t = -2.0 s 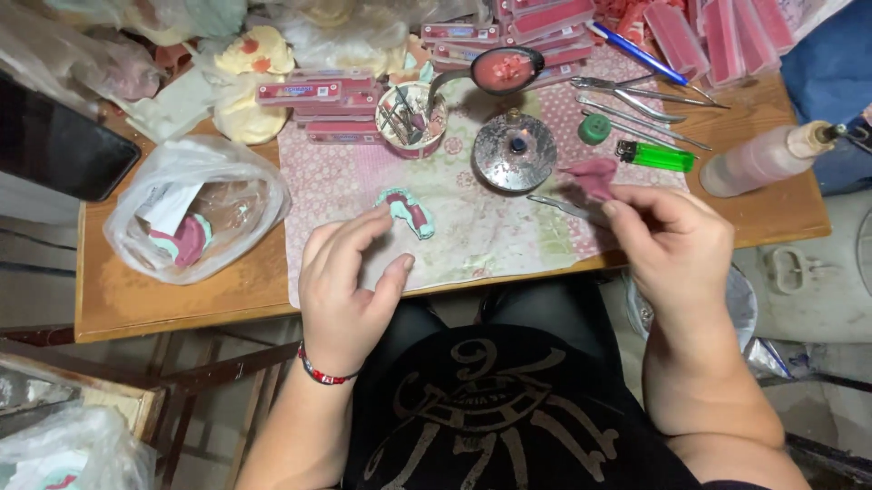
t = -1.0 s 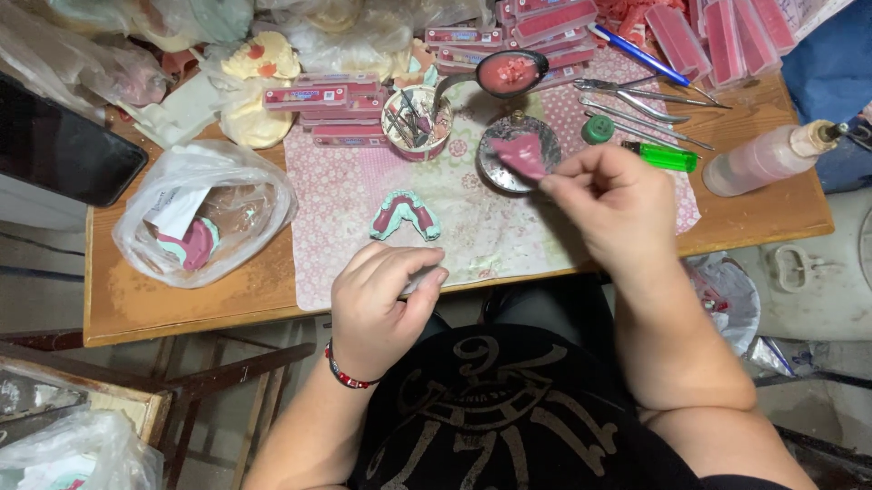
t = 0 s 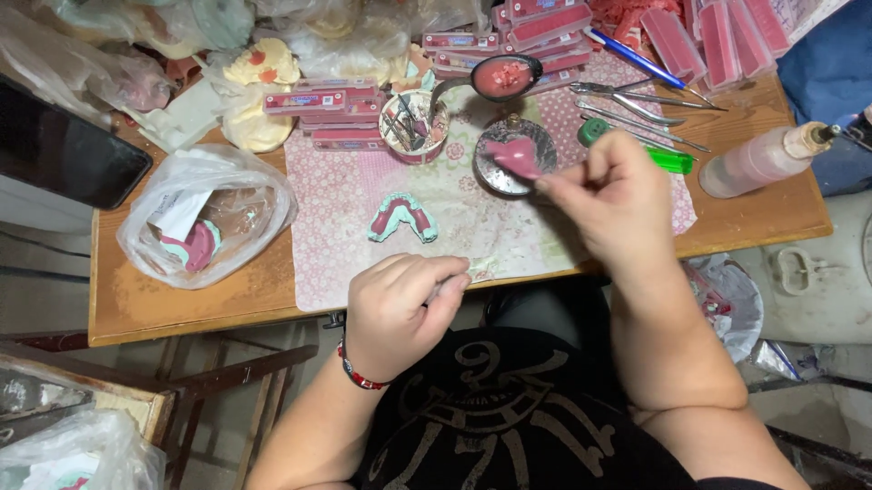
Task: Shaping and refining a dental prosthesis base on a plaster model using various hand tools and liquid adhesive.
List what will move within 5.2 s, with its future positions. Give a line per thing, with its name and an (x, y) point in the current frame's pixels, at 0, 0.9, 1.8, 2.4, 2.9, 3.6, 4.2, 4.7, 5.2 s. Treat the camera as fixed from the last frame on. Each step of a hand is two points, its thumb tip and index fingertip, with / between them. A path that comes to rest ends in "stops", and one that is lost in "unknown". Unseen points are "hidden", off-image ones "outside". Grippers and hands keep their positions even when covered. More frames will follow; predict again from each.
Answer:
pink wax piece: (515, 157) (550, 234) (549, 250) (528, 151) (515, 148) (604, 208) (613, 217) (615, 220) (611, 212)
metal scalpel: (546, 201) (546, 201) (546, 201) (635, 227) (677, 202) (725, 213) (763, 231) (757, 239) (700, 234)
left hand: (457, 271)/(466, 268) (535, 249)/(528, 264) (551, 258)/(539, 270) (512, 169)/(497, 196) (504, 166)/(490, 199) (591, 221)/(569, 240) (626, 250)/(596, 222) (625, 277)/(611, 210) (601, 298)/(615, 218)
right hand: (547, 177)/(603, 177) (528, 245)/(533, 210) (552, 220)/(552, 228) (619, 223)/(607, 217) (636, 202)/(622, 210) (650, 210)/(670, 184) (698, 214)/(677, 204) (701, 224)/(676, 191) (643, 226)/(664, 213)

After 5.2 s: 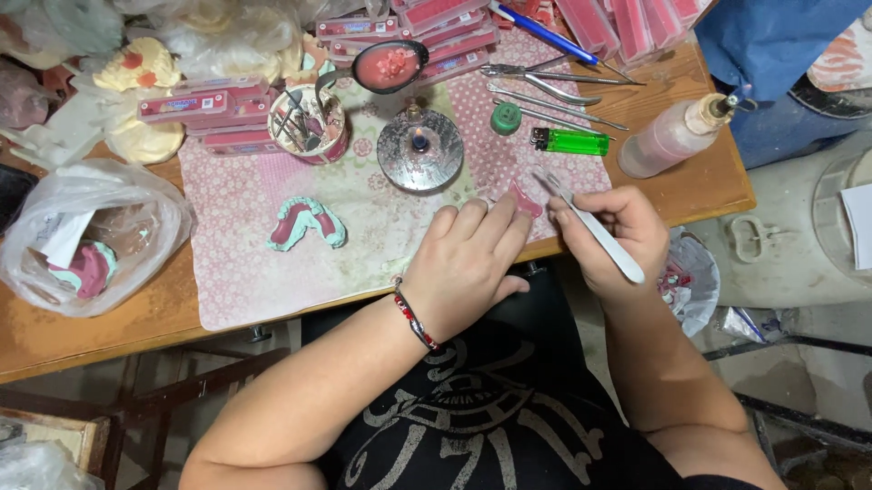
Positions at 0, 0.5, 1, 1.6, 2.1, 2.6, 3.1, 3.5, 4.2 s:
pink wax piece: (525, 201) (522, 201) (521, 204) (524, 203) (524, 205) (483, 251) (505, 257) (519, 251) (542, 287)
metal scalpel: (590, 226) (567, 236) (561, 238) (584, 260) (626, 252) (573, 185) (559, 195) stops
left hand: (524, 291)/(525, 208) (512, 279)/(524, 216) (512, 275)/(521, 220) (509, 271)/(520, 226) (519, 264)/(519, 230) (468, 273)/(475, 276) (490, 287)/(490, 287) (520, 301)/(515, 259) (544, 296)/(545, 279)
right hand: (558, 214)/(578, 199) (534, 213)/(548, 224) (534, 209)/(546, 227) (552, 231)/(572, 254) (587, 240)/(599, 236) (585, 205)/(546, 186) (516, 255)/(515, 262) (527, 249)/(536, 259) (544, 302)/(548, 296)

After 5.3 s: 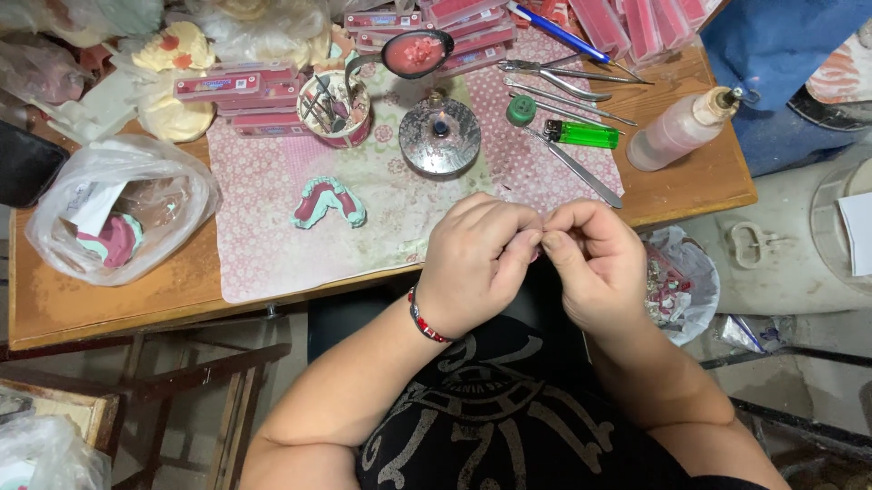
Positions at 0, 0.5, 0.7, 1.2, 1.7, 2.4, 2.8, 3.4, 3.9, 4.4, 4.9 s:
pink wax piece: (537, 249) (538, 252) (527, 239) (533, 240) (522, 243) (539, 223) (532, 224) (609, 233) (851, 306) (703, 284) (480, 248)
left hand: (537, 228)/(538, 237) (533, 224)/(534, 232) (524, 224)/(526, 234) (527, 224)/(526, 225) (529, 240)/(525, 242) (532, 217)/(538, 214) (540, 238)/(534, 225) (588, 243)/(586, 242) (728, 320)/(719, 313) (699, 289)/(704, 277) (469, 247)/(470, 236)
right hand: (549, 232)/(550, 236) (539, 232)/(545, 231) (535, 232)/(538, 233) (546, 218)/(551, 224) (535, 234)/(537, 246) (558, 212)/(544, 238) (550, 221)/(554, 247) (615, 229)/(587, 256) (853, 304)/(820, 312) (700, 285)/(692, 309) (486, 247)/(490, 266)

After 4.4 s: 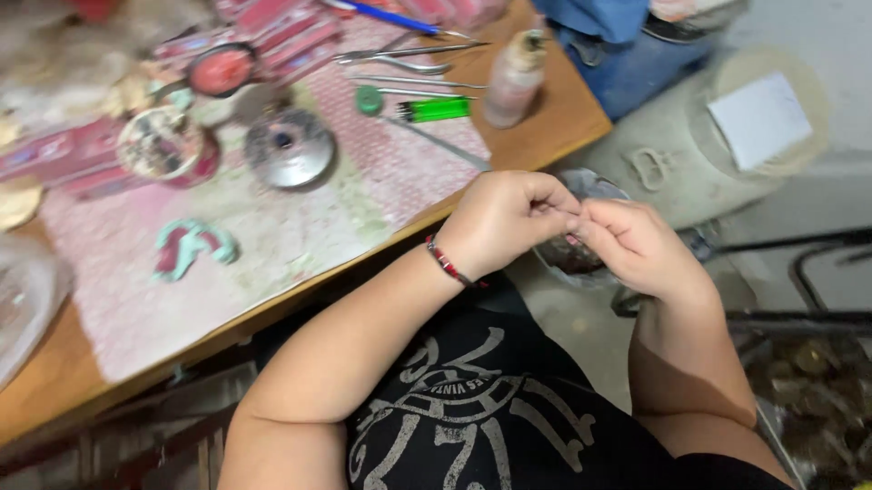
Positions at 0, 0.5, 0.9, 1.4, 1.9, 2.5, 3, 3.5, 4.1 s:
pink wax piece: (578, 218) (350, 249) (252, 312) (244, 307) (237, 280) (274, 276) (296, 271) (298, 289) (345, 242)
left hand: (573, 224)/(576, 211) (339, 251)/(338, 240) (244, 313)/(246, 308) (224, 306)/(217, 304) (208, 289)/(214, 289) (267, 286)/(273, 282) (291, 282)/(294, 277) (285, 279)/(301, 293) (336, 234)/(340, 256)
right hand: (576, 220)/(578, 243) (352, 246)/(366, 263) (256, 306)/(269, 307) (258, 300)/(266, 297) (259, 257)/(261, 270) (268, 263)/(284, 274) (297, 268)/(304, 271) (425, 159)/(424, 150) (468, 150)/(445, 130)

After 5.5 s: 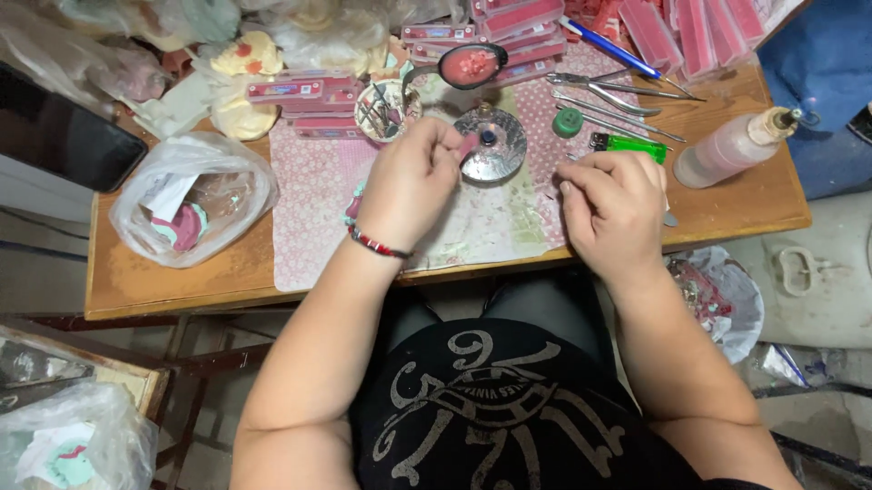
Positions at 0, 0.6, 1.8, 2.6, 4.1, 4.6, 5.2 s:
pink wax piece: (466, 146) (485, 140) hidden hidden hidden hidden (551, 237)
metal scalpel: (620, 189) (599, 169) (656, 210) (595, 217) (616, 209) (620, 196) (608, 189)
left hand: (454, 155)/(454, 149) (482, 132)/(439, 131) (514, 233)/(532, 221) (500, 228)/(519, 232) (507, 227)/(521, 230) (505, 236)/(502, 242) (542, 243)/(532, 241)
right hand: (567, 178)/(562, 171) (608, 184)/(606, 180) (651, 241)/(656, 233) (568, 241)/(578, 232) (590, 229)/(603, 225) (644, 256)/(603, 187) (562, 240)/(560, 223)

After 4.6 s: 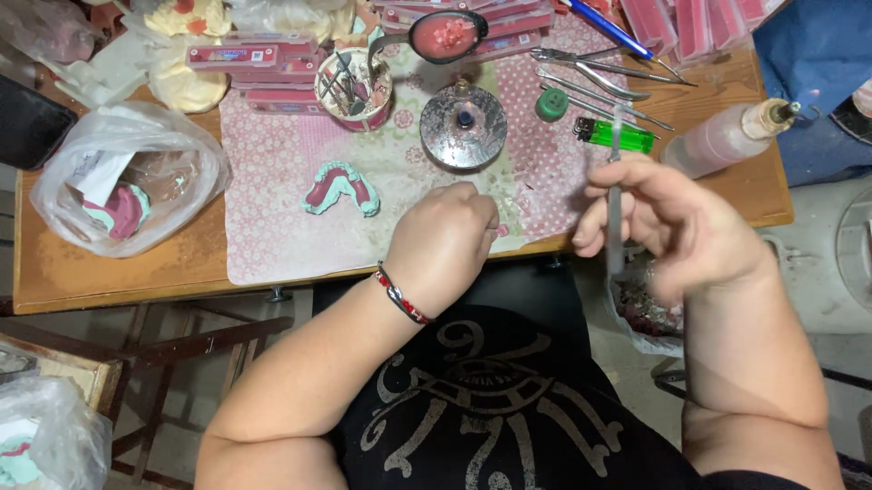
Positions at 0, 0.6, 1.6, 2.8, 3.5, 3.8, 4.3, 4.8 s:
pink wax piece: hidden (535, 233) (542, 253) (481, 115) (461, 139) (451, 106) (448, 163) (403, 207)
metal scalpel: (614, 197) (596, 186) stops
mint green dental model with pink wax base: (341, 188) (341, 188) (341, 188) (350, 206) (402, 223) stops
left hand: (486, 228)/(483, 234) (525, 240)/(515, 237) (536, 240)/(533, 237) (352, 237)/(319, 152) (445, 145)/(432, 125) (421, 113)/(417, 120) (422, 168)/(422, 169) (371, 207)/(384, 184)
right hand: (633, 259)/(593, 182) (547, 236)/(545, 218) (704, 290)/(686, 285) (502, 129)/(509, 124) (484, 155)/(488, 148) (505, 122)/(508, 114) (463, 159)/(469, 151) (420, 214)/(428, 220)

